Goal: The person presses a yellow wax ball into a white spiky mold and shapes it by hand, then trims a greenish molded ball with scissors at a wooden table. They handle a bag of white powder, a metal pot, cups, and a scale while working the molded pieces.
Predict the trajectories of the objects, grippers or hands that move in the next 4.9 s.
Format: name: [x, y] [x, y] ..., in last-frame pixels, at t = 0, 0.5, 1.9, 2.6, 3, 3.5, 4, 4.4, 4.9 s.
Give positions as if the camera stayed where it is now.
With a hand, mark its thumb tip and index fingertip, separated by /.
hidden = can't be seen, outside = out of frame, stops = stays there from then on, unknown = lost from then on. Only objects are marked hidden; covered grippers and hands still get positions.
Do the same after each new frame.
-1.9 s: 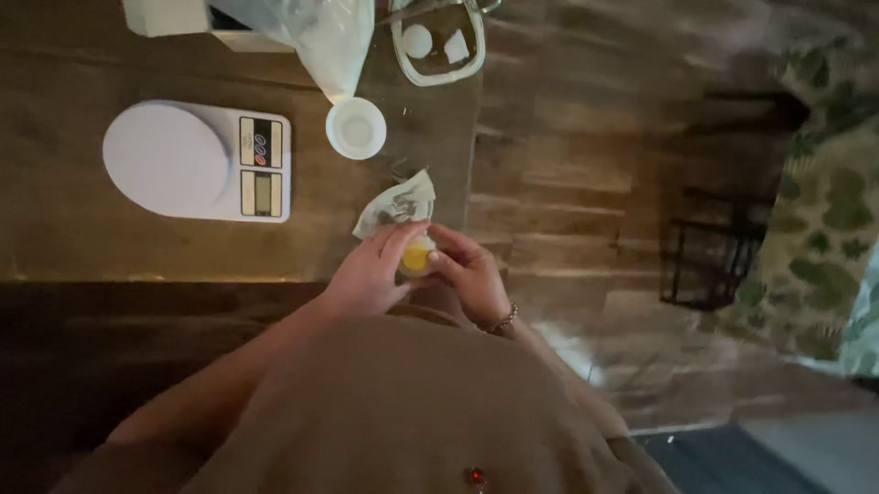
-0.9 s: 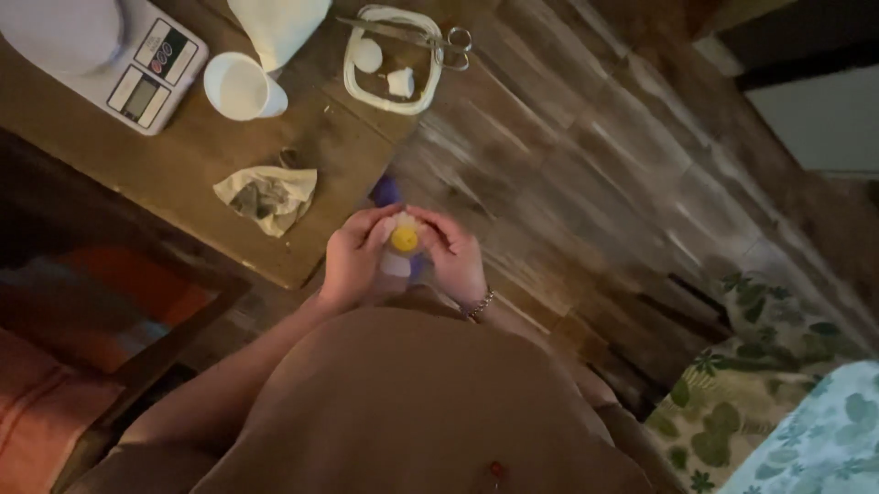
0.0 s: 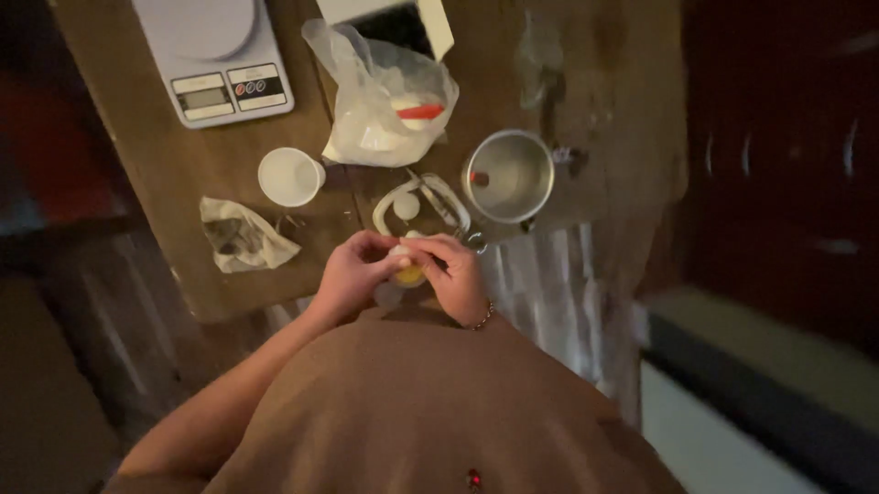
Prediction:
yellow ribbed wax candle: [408, 272] [423, 270] hidden hidden [375, 282] [372, 285] [373, 288] [369, 291] [370, 297]
white spiky silicone mold: [405, 263] [419, 263] [375, 298] [376, 300] [380, 299] [379, 299] [375, 303] [379, 304] [380, 310]
left hand: [401, 255]/[396, 242] [406, 264]/[406, 247] [378, 312]/[352, 284] [377, 312]/[351, 291] [377, 314]/[357, 284] [377, 312]/[366, 297] [379, 316]/[362, 297] [375, 320]/[368, 305] [372, 313]/[357, 298]
right hand: [418, 248]/[413, 237] [433, 253]/[416, 241] [392, 310]/[374, 272] [393, 309]/[374, 274] [396, 307]/[383, 288] [395, 302]/[381, 270] [392, 305]/[381, 304] [391, 308]/[385, 279] [386, 320]/[389, 318]

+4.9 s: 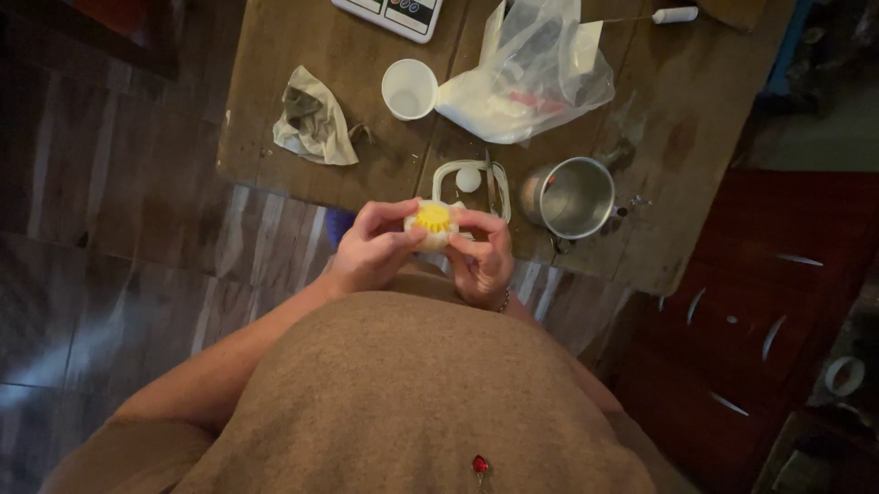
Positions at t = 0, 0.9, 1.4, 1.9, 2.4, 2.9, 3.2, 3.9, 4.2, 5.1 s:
yellow ribbed wax candle: [433, 217] [432, 209] [426, 208] [425, 209] [429, 207] [433, 206] [431, 204] [435, 199] [435, 196] [435, 189]
white spiky silicone mold: [434, 233] [433, 226] [436, 224] [429, 226] [427, 221] [428, 223] [430, 223] [431, 214] [439, 209] [440, 206]
left hand: [415, 237]/[414, 215] [416, 236]/[407, 219] [412, 236]/[408, 224] [409, 235]/[411, 221] [413, 234]/[420, 189] [417, 234]/[427, 215] [417, 230]/[420, 220] [417, 234]/[410, 174] [425, 233]/[426, 184] [423, 220]/[417, 190]
right hand: [437, 243]/[453, 238] [444, 234]/[457, 214] [438, 234]/[458, 211] [438, 232]/[447, 208] [437, 236]/[446, 213] [433, 233]/[444, 214] [433, 229]/[447, 225] [440, 227]/[441, 199] [436, 230]/[456, 190] [444, 222]/[459, 188]

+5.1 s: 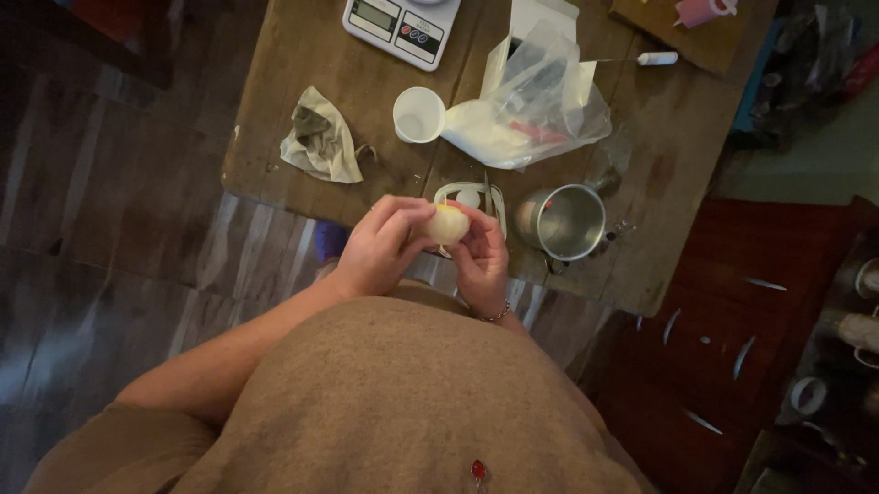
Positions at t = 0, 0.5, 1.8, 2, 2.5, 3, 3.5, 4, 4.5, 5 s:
left hand: [431, 239]/[428, 210] [431, 240]/[447, 217] [435, 242]/[433, 210] [431, 242]/[437, 214] [431, 244]/[435, 220] [432, 249]/[444, 213] [436, 249]/[432, 215] stops
right hand: [448, 240]/[464, 209] [448, 248]/[463, 218] [449, 243]/[465, 209] [449, 251]/[463, 196] [449, 245]/[455, 228] [445, 253]/[453, 209] stops

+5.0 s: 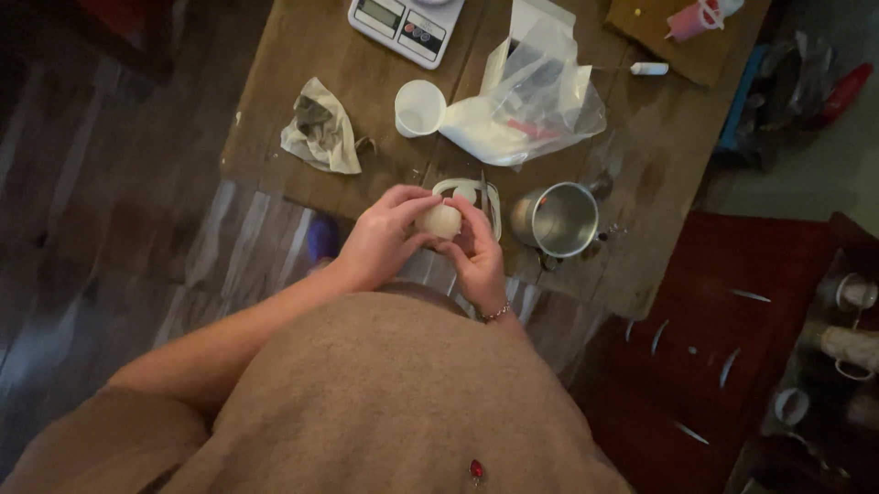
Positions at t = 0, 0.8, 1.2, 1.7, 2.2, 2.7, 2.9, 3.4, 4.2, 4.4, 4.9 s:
left hand: [429, 238]/[435, 197] [432, 226]/[426, 197] [427, 225]/[431, 200] [430, 229]/[436, 188] [433, 234]/[436, 208] [430, 236]/[422, 221] [428, 233]/[424, 219] [424, 235]/[436, 223] [427, 242]/[426, 220] [413, 180]/[411, 168] [450, 173]/[451, 190]
right hand: [441, 245]/[456, 201] [448, 232]/[461, 210] [442, 237]/[471, 188] [440, 235]/[459, 204] [446, 241]/[463, 218] [442, 239]/[460, 219] [442, 238]/[457, 218] [443, 230]/[454, 215] [458, 216]/[459, 201] [454, 216]/[459, 195] [441, 229]/[429, 223]

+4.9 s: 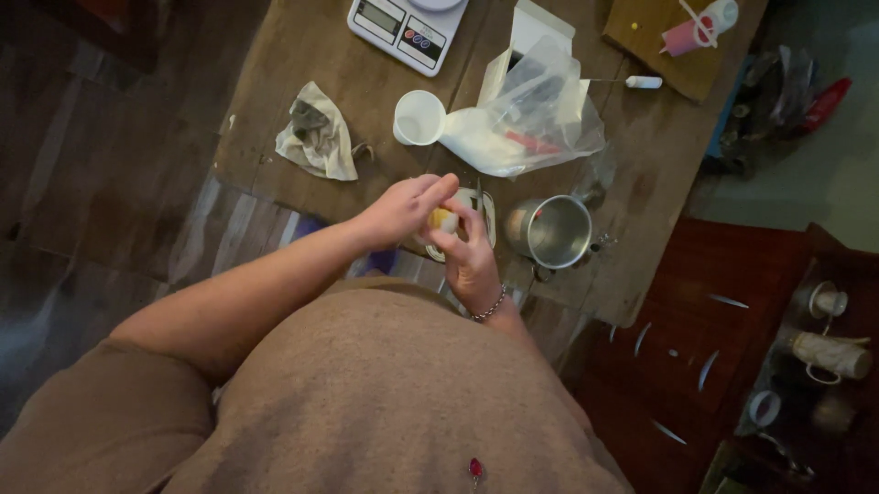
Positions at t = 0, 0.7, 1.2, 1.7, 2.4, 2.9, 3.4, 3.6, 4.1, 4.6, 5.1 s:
yellow ribbed wax candle: [438, 217] hidden hidden hidden [413, 223] [414, 205] [402, 200] [396, 206] [401, 222] [412, 227] [413, 222]
white spiky silicone mold: [445, 224] [440, 233] [430, 230] [430, 230] [426, 228] [407, 222] [386, 213] [383, 220] [410, 233] [436, 237] [447, 225]
left hand: [451, 182]/[450, 198] [450, 212]/[448, 216] [435, 207]/[438, 213] [428, 204]/[435, 205] [425, 199]/[435, 206] [406, 186]/[420, 187] [394, 184]/[401, 171] [394, 188]/[401, 175] [408, 197]/[416, 196] [422, 203]/[434, 205] [421, 194]/[431, 201]
right hand: [440, 239]/[429, 234] [434, 245]/[430, 240] [434, 244]/[422, 230] [441, 234]/[439, 215] [440, 232]/[442, 212] [411, 241]/[422, 201] [412, 232]/[416, 202] [414, 233]/[411, 206] [432, 231]/[422, 219] [452, 235]/[441, 228] [451, 240]/[465, 203]

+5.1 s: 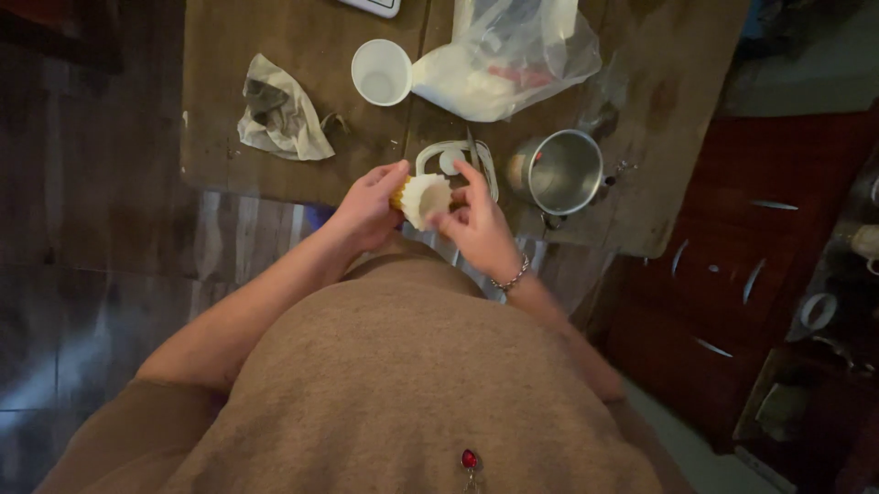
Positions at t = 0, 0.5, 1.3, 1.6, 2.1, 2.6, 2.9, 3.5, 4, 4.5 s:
yellow ribbed wax candle: [400, 195] [402, 192] [392, 181] [378, 185] [323, 202] [330, 205] [344, 212] [378, 206] [406, 202] [408, 196]
white spiky silicone mold: [426, 200] [432, 196] [454, 183] [454, 193] [418, 199] [364, 172] [371, 158] [378, 155] stops
metal scissors: [475, 155] [475, 155] [475, 155] [475, 155] [475, 155] [475, 155] [475, 155] [475, 155] [475, 155] [489, 189]
left hand: [401, 163]/[416, 167] [407, 173]/[415, 169] [392, 166]/[393, 155] [366, 168]/[379, 156] [316, 202]/[317, 174] [314, 201]/[329, 170] [323, 206]/[346, 173] [360, 199]/[384, 184] [395, 194]/[410, 191] [392, 184]/[413, 185]
right hand: [438, 212]/[449, 166] [416, 219]/[427, 174] [437, 206]/[457, 160] [454, 202]/[469, 168] [434, 202]/[423, 192] [355, 176]/[377, 180] [369, 158]/[394, 136] [469, 215]/[471, 210] [472, 240]/[500, 229] [479, 234]/[492, 229]

